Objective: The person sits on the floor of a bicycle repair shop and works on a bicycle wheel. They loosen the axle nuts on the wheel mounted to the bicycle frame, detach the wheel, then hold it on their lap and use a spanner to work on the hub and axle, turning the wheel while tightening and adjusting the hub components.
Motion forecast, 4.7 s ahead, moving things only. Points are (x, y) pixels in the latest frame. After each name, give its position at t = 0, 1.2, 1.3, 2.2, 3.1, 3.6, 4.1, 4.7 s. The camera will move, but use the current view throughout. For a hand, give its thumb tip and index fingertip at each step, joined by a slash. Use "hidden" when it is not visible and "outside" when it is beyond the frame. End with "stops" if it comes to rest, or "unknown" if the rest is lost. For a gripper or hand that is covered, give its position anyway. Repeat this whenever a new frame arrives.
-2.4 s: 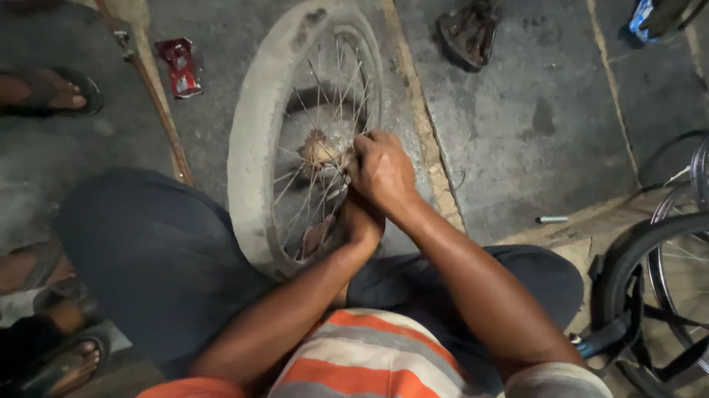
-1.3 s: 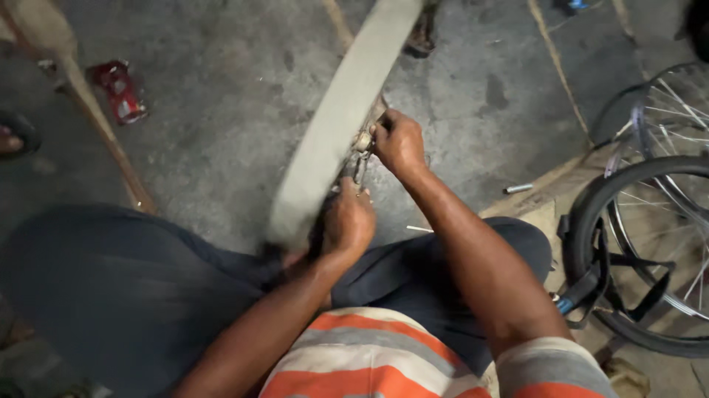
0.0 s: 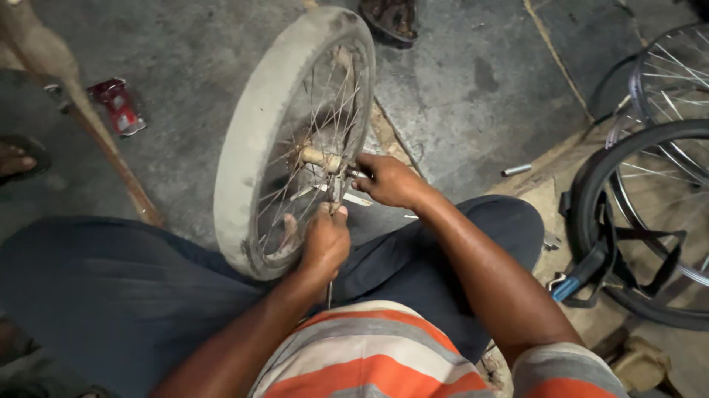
bicycle wheel with worn grey tyre: (301, 149) (262, 144) (262, 144) (245, 140) stops
open-ended spanner: (336, 190) (318, 182) (317, 182) (292, 195) hidden hidden hidden hidden
left hand: (343, 206)/(338, 209) (338, 200)/(331, 205) (335, 200)/(328, 205) (305, 201)/(305, 201) (351, 188)/(348, 183) (291, 233)/(294, 224) (265, 237)/(273, 216) (277, 243)/(282, 228)
right hand: (354, 182)/(355, 166) (321, 149)/(325, 152) (326, 144)/(334, 147) (466, 103)/(483, 95) (487, 293)/(501, 288) (451, 314)/(471, 294) (429, 335)/(450, 317) (511, 346)/(514, 341)

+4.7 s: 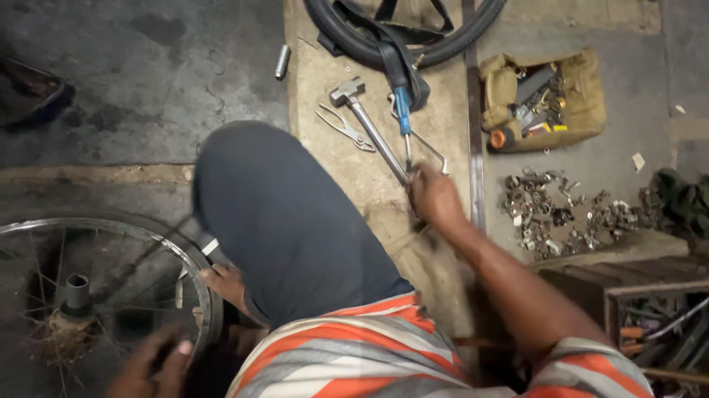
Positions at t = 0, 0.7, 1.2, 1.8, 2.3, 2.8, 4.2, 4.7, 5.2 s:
bicycle wheel with worn grey tyre: (75, 315) (75, 315) (75, 315) (75, 315) (79, 314) (84, 319) (81, 326) (64, 333) (71, 314)
open-ended spanner: hidden (163, 301) (130, 316) (126, 298) (122, 284) (122, 282) (119, 287) (48, 317) (83, 249)
offset ring spanner: (427, 144) hidden hidden hidden (71, 236) (81, 263) (120, 230) (166, 218) hidden
left hand: (188, 345)/(181, 329) (177, 313)/(187, 300) (140, 330)/(153, 319) (141, 302)/(135, 309) (136, 298)/(139, 296) (136, 300)/(139, 299) (134, 300)/(139, 302) (20, 319)/(9, 316) (76, 207)/(86, 203)
right hand: (414, 177)/(415, 169) (372, 104)/(367, 91) unknown

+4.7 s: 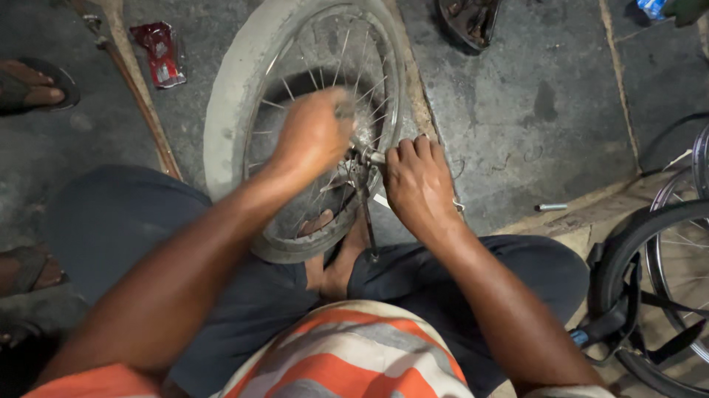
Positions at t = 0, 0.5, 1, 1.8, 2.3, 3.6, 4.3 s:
bicycle wheel with worn grey tyre: (308, 130) (321, 127) (325, 126) (306, 126) (380, 145) (416, 210) (419, 199)
open-ended spanner: (351, 138) (397, 133) (433, 129) (437, 152) (500, 92) (566, 119) (557, 126)
offset ring spanner: (456, 205) hidden hidden hidden (498, 65) (329, 190) (355, 148)
left hand: (349, 121)/(347, 109) (410, 102)/(409, 103) (418, 103)/(419, 105) (263, 89)/(206, 13) (367, 169)/(347, 86) (323, 202)/(325, 180) (383, 170)/(377, 171)
right hand: (386, 168)/(394, 162) (397, 181)/(410, 179) (415, 173)/(420, 168) (443, 169)/(449, 166) (492, 106)/(502, 97) (525, 114)/(518, 104) (518, 115)/(509, 108)

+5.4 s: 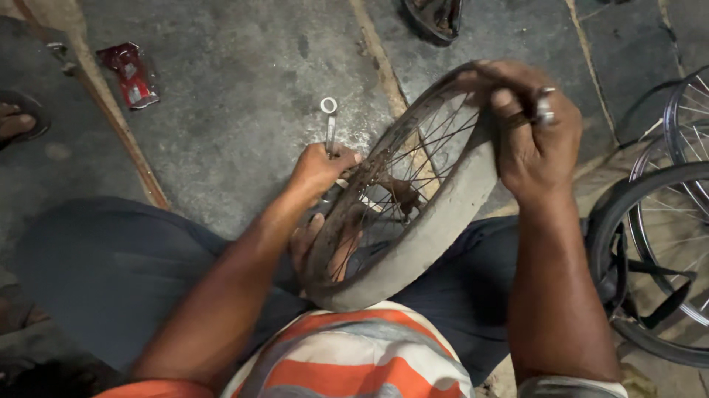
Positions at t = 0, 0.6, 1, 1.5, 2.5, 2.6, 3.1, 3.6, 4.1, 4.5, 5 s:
bicycle wheel with worn grey tyre: (404, 190) (399, 187) (389, 167) stops
open-ended spanner: (544, 108) (427, 152) (394, 165) (397, 170) hidden hidden hidden hidden hidden hidden (395, 173)
offset ring spanner: (330, 142) (333, 140) (311, 148) (314, 141) (316, 141) (313, 143) (309, 145) (315, 139) (313, 150) (314, 146) (312, 140)
left hand: (360, 157)/(356, 159) (342, 159)/(338, 156) (321, 156)/(317, 171) (323, 150)/(315, 155) (325, 158)/(320, 152) (323, 158)/(322, 159) (320, 151)/(311, 157) (325, 147)/(319, 151) (320, 153)/(318, 162) (324, 152)/(321, 161) (326, 145)/(318, 161)
right hand: (507, 94)/(498, 76) (410, 204)/(413, 194) (390, 181)/(397, 167) (393, 182)/(400, 166) (401, 181)/(401, 170) (401, 182)/(401, 171) (400, 183)/(401, 177) stops

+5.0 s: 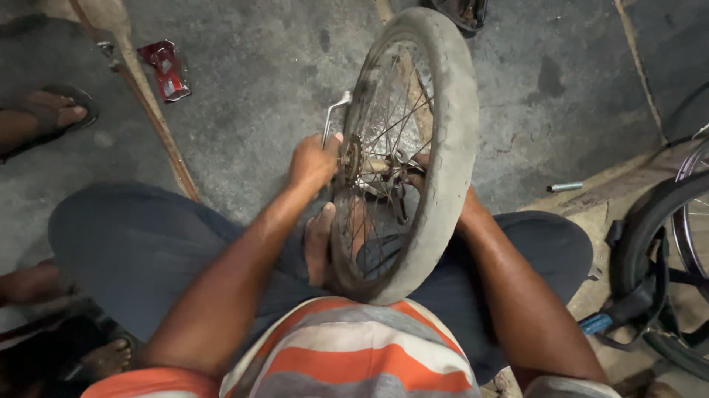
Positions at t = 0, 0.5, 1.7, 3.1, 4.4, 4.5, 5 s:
bicycle wheel with worn grey tyre: (403, 159) (405, 161) (408, 162) (414, 168) (421, 167) (420, 165) (415, 162)
open-ended spanner: (410, 165) (409, 163) (411, 163) (415, 165) (422, 166) stops
offset ring spanner: (327, 130) (336, 128) (328, 160) (330, 156) (322, 106) (310, 104) (318, 173)
small axle nut: hidden hidden (347, 159) (353, 155) (331, 111) (326, 115) (326, 115)
left hand: (340, 135)/(333, 151) (347, 133)/(340, 138) (352, 154)/(350, 154) (348, 148)/(350, 157) (336, 109)/(336, 104) (325, 99)/(322, 93) (324, 193)/(317, 158)

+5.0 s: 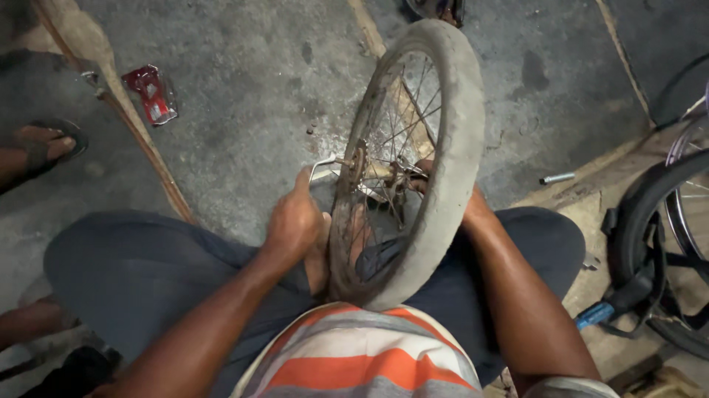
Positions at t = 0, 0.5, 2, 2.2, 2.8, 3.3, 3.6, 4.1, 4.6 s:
bicycle wheel with worn grey tyre: (405, 168) (401, 169) (320, 168) (314, 166) (321, 170) (317, 165) stops
open-ended spanner: (412, 169) hidden (366, 196) (362, 192) (387, 217) (401, 219) (404, 214) (378, 222) (366, 187)
offset ring spanner: (309, 188) (330, 225) (287, 305) (288, 305) (290, 242) (286, 302) stops
left hand: (316, 207)/(306, 172) (349, 215)/(357, 214) (322, 235)/(338, 227) (313, 230)/(332, 230) (323, 234)/(340, 229) (316, 225)/(335, 226) (310, 224)/(328, 226) (313, 226)/(331, 227) (318, 224)/(337, 220)
right hand: (414, 183)/(420, 176) (416, 185)/(419, 176) (375, 190)/(376, 189) (370, 193)/(373, 190) (375, 199)/(372, 213) (398, 201)/(386, 217) (405, 238)/(395, 213) (390, 212)/(379, 221) (373, 185)/(365, 200)

